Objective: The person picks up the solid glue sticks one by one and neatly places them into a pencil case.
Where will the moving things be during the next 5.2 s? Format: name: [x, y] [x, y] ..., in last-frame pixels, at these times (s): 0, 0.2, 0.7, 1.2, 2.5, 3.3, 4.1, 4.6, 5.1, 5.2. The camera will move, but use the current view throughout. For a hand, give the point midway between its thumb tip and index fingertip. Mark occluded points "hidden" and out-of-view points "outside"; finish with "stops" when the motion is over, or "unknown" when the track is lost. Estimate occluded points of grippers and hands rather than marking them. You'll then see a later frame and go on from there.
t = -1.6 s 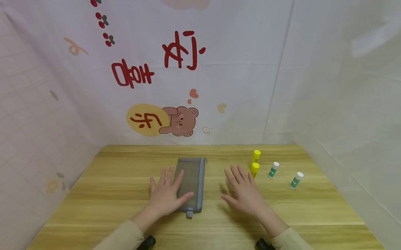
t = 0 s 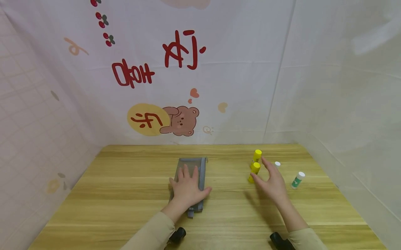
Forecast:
yellow glue stick: [254, 172] [254, 172] [254, 172] [254, 171] [251, 172] [229, 171] [211, 174] [205, 173] [203, 177] [203, 177]
left hand: [203, 178] [204, 178] [203, 180] [200, 176] [195, 173] [195, 172] stops
right hand: [258, 167] [259, 167] [258, 168] [257, 169] [252, 171] [230, 169] [211, 172] [204, 172] [203, 176] [203, 176]

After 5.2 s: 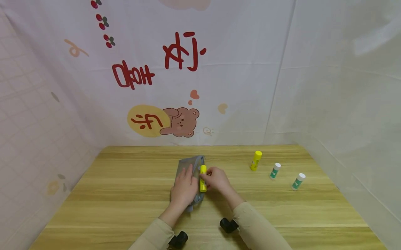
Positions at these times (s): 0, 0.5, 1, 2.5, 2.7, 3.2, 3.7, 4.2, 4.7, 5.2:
right hand: [203, 178] [204, 176] [214, 174] [255, 168] [258, 168] [261, 165] [261, 160] stops

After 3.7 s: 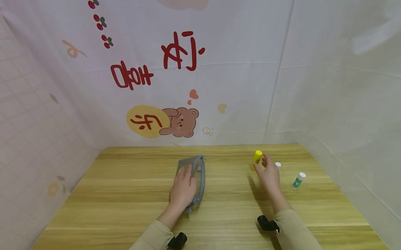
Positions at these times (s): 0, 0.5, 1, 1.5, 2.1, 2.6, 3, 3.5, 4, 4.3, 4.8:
yellow glue stick: [256, 160] [256, 160] [256, 159] [255, 161] [248, 162] [239, 162] [232, 165] [224, 167] [215, 172] [211, 174] [206, 177]
right hand: [261, 159] [259, 158] [259, 157] [259, 157] [251, 159] [243, 159] [235, 160] [225, 163] [216, 166] [212, 168] [205, 171]

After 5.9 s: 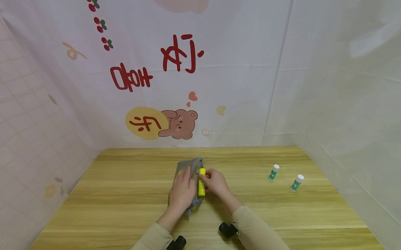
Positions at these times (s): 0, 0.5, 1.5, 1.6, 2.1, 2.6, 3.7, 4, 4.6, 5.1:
right hand: [201, 177] [205, 175] [236, 174] [240, 174] [252, 174] [262, 173] [291, 172] [301, 173] [311, 174] [307, 177]

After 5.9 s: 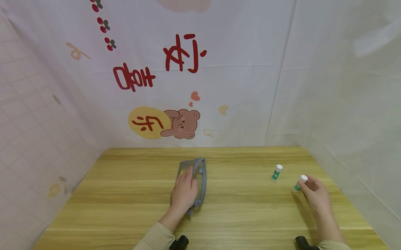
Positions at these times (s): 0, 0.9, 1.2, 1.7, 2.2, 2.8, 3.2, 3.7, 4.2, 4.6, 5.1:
green and white glue stick: [300, 183] [292, 185] [284, 184] [268, 182] [253, 183] [237, 183] [230, 183] [223, 183] [213, 182] [209, 180] [204, 180]
right hand: [305, 179] [295, 181] [286, 180] [270, 178] [253, 179] [237, 179] [229, 179] [222, 179] [212, 178] [208, 176] [204, 177]

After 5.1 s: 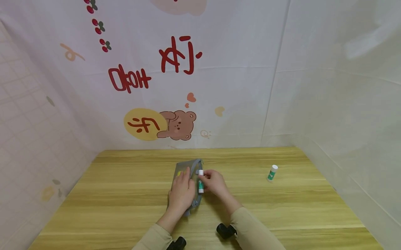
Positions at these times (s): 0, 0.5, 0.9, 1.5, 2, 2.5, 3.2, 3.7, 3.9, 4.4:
green and white glue stick: [200, 181] [193, 176] stops
right hand: [200, 178] [202, 177] [212, 177] [226, 178] [240, 176] [251, 177] [269, 178] [276, 177] [280, 176] [285, 174]

